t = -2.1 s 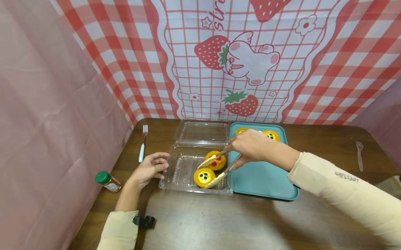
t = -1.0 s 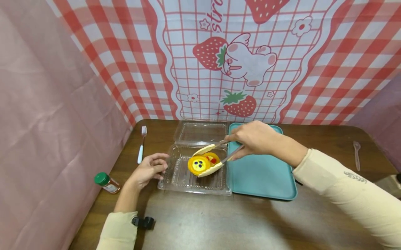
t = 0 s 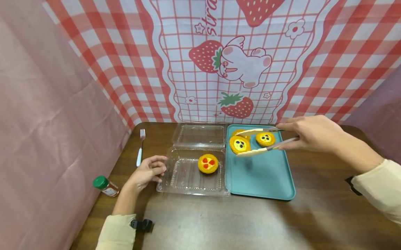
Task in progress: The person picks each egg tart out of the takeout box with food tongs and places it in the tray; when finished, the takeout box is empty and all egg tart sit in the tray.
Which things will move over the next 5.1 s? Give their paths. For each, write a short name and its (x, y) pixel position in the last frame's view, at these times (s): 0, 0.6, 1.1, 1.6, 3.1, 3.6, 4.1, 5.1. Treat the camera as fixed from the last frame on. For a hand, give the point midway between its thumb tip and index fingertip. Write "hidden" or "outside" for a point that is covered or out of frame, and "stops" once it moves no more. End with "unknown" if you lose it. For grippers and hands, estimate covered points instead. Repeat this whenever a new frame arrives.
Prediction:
metal food tongs with cream tips: (269, 139) (271, 145) (265, 149) (264, 152) (250, 144) (234, 153) (230, 154) (228, 158)
egg tart with three dark berries: (239, 144) (243, 151) (241, 158) stops
right hand: (276, 140) (275, 146) (268, 152) (266, 154) (254, 144) (237, 154) (236, 157) (233, 160)

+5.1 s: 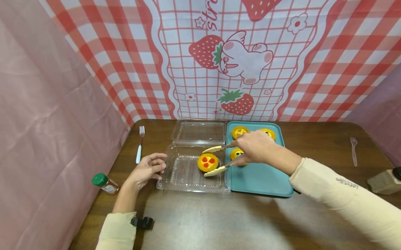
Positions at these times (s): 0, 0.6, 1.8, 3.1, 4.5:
metal food tongs with cream tips: (228, 156) (227, 151) (248, 140) (293, 156) (306, 154)
egg tart with red fruit pieces: (208, 162) (207, 158) (222, 145) (267, 158) (267, 160)
right hand: (233, 158) (235, 154) (254, 142) (301, 158) (314, 157)

